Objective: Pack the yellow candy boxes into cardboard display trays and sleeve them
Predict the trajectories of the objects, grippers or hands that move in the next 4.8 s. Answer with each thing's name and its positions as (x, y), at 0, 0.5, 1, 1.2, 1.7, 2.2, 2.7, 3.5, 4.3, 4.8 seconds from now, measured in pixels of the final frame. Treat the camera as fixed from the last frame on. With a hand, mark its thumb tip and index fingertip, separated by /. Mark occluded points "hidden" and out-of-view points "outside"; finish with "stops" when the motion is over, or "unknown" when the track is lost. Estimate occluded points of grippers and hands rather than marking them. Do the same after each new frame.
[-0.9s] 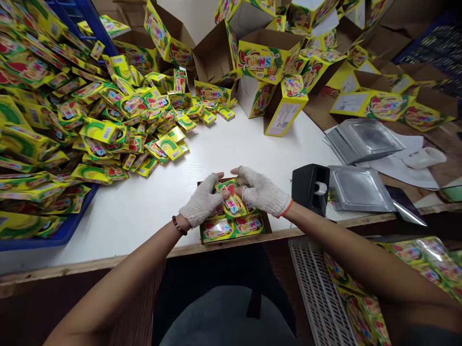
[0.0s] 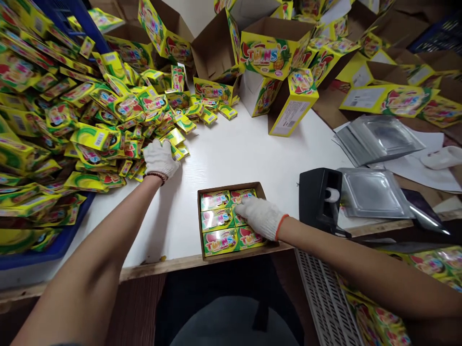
yellow candy box: (169, 151) (236, 194) (243, 198) hidden hidden hidden hidden hidden hidden hidden
yellow candy box: hidden (170, 143) (170, 143) (170, 143) (170, 143) (158, 161) (175, 190) hidden hidden hidden
yellow candy box: hidden hidden hidden hidden hidden hidden hidden (140, 208) (133, 233) (214, 205)
left hand: (181, 162)/(171, 144) (239, 214)/(217, 167) (233, 208)/(235, 203) (251, 212)/(256, 201) (260, 217)/(260, 200) (170, 172)/(162, 157) (188, 200)/(170, 174) (137, 221)/(133, 211) (132, 249)/(115, 234) (201, 220)/(192, 196)
right hand: (250, 216)/(241, 215) (233, 182)/(228, 181) (247, 192)/(241, 190) (258, 190)/(245, 189) (257, 189)/(255, 176) (217, 244)/(207, 220) (217, 217)/(213, 194) (217, 248)/(208, 234) (215, 217)/(217, 219) (209, 202)/(206, 199)

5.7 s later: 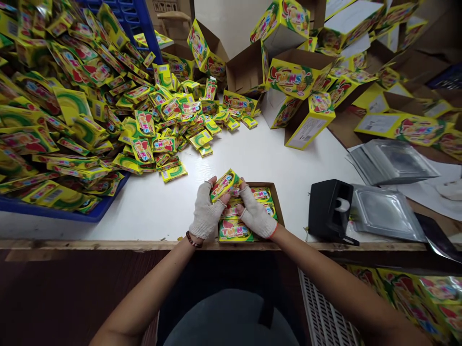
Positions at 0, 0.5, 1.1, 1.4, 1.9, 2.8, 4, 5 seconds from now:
yellow candy box: (224, 185) (252, 204) (233, 209) (233, 209) (233, 209) (233, 209) (233, 209) hidden
yellow candy box: (173, 172) (173, 172) (173, 172) (179, 171) (250, 190) hidden hidden hidden
yellow candy box: hidden hidden (152, 152) (152, 152) (152, 152) (253, 173) (256, 192) (262, 193)
yellow candy box: hidden hidden hidden hidden hidden (155, 163) (161, 173) (233, 222)
left hand: (226, 194)/(214, 178) (240, 215)/(250, 191) (204, 189)/(205, 181) (181, 180)/(175, 175) (241, 204)/(241, 202) (237, 192)/(231, 174) (174, 179)/(159, 169) (211, 187)/(211, 173)
right hand: (235, 206)/(234, 182) (254, 194)/(245, 190) (256, 226)/(251, 220) (257, 229)/(257, 232) (251, 185)/(243, 184) (251, 179)/(245, 175) (253, 192)/(253, 174) (234, 227)/(230, 235)

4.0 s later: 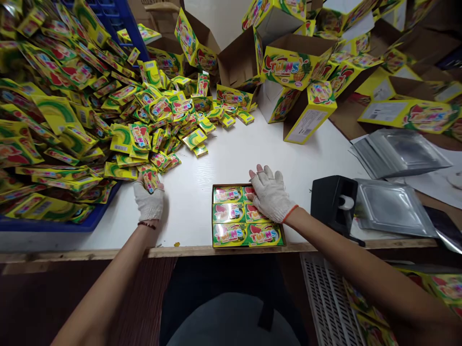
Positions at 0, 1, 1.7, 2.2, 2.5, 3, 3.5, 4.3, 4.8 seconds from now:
yellow candy box: (150, 180) (227, 231) (229, 238) stops
yellow candy box: hidden hidden (177, 164) (224, 219) (231, 213) (230, 204) (228, 213) stops
yellow candy box: hidden hidden hidden hidden (170, 181) (170, 181) (172, 181) (226, 193) (221, 193)
left hand: (166, 184)/(150, 174) (204, 192)/(203, 177) (173, 170)/(171, 166) (214, 219)/(210, 213) (209, 209)/(221, 195) (221, 218)/(232, 203) (168, 193)/(172, 183) (212, 193)/(210, 176) (217, 199)/(221, 191)
right hand: (249, 194)/(249, 174) (228, 235)/(226, 243) (216, 254)/(209, 233) (248, 201)/(238, 198) (235, 201)/(231, 200) (236, 208)/(233, 189) (232, 219)/(226, 206) (233, 186)/(223, 182) (220, 195)/(216, 187)

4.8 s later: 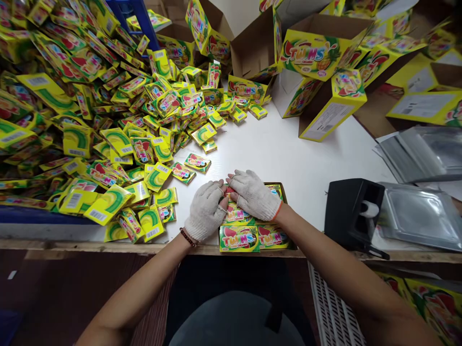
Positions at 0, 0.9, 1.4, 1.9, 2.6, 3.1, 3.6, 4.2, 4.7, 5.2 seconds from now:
yellow candy box: (197, 162) (197, 162) (205, 157) (277, 223) (273, 238) stops
yellow candy box: (183, 173) (183, 173) (183, 173) (183, 173) (183, 173) (183, 173) (215, 188) (266, 211) (267, 213) (269, 214)
yellow candy box: hidden hidden hidden (169, 198) (169, 198) (169, 198) (169, 198) (177, 196) (257, 207) (267, 195)
left hand: (228, 200)/(232, 191) (234, 234)/(226, 199) (204, 162)/(203, 155) (261, 242)/(260, 202) (263, 259)/(267, 230) (214, 204)/(225, 189) unknown
right hand: (230, 194)/(226, 186) (232, 223)/(227, 197) (228, 217)/(226, 196) (274, 235)/(260, 209) (278, 215)/(269, 208) (287, 206)/(274, 202) (288, 187)/(281, 170) (263, 219)/(258, 203) (271, 204)/(267, 181) (267, 188)/(258, 181)

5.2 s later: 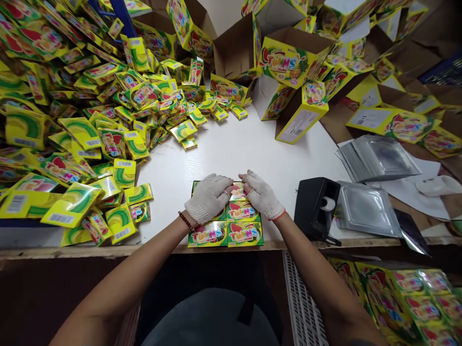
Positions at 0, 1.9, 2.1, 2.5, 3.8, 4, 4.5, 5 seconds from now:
clear plastic cover: (367, 210) hidden (369, 199) (376, 177) (228, 210) stops
left hand: (234, 189)/(234, 187) (243, 220)/(250, 203) (244, 221)/(251, 201) (237, 209)/(240, 181) (261, 212)/(260, 189) (262, 220)/(262, 191) stops

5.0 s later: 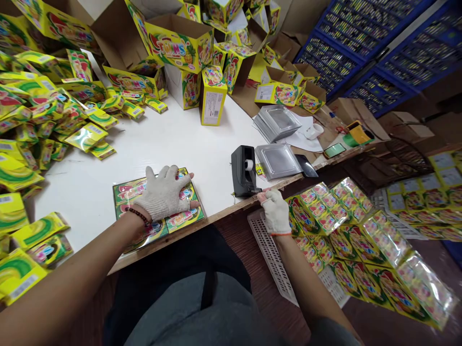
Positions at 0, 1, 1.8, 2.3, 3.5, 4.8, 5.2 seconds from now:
cardboard display tray: (159, 209) (159, 209) (160, 209) (166, 194) (163, 186) (161, 192) (163, 192)
clear plastic cover: (159, 208) (159, 208) (162, 208) (169, 193) (164, 186) (164, 191) (166, 191)
left hand: (199, 202)/(191, 176) (196, 198)/(192, 177) (151, 222)/(151, 200) (161, 216)/(165, 209) (166, 222)/(171, 223) (183, 223)/(182, 216) (188, 208)/(188, 205)
right hand: (259, 194)/(257, 198) (193, 193)/(205, 193) (194, 229)/(177, 219) (185, 216)/(166, 211) (257, 200)/(255, 207) (186, 212)/(195, 219) (197, 203)/(202, 207)

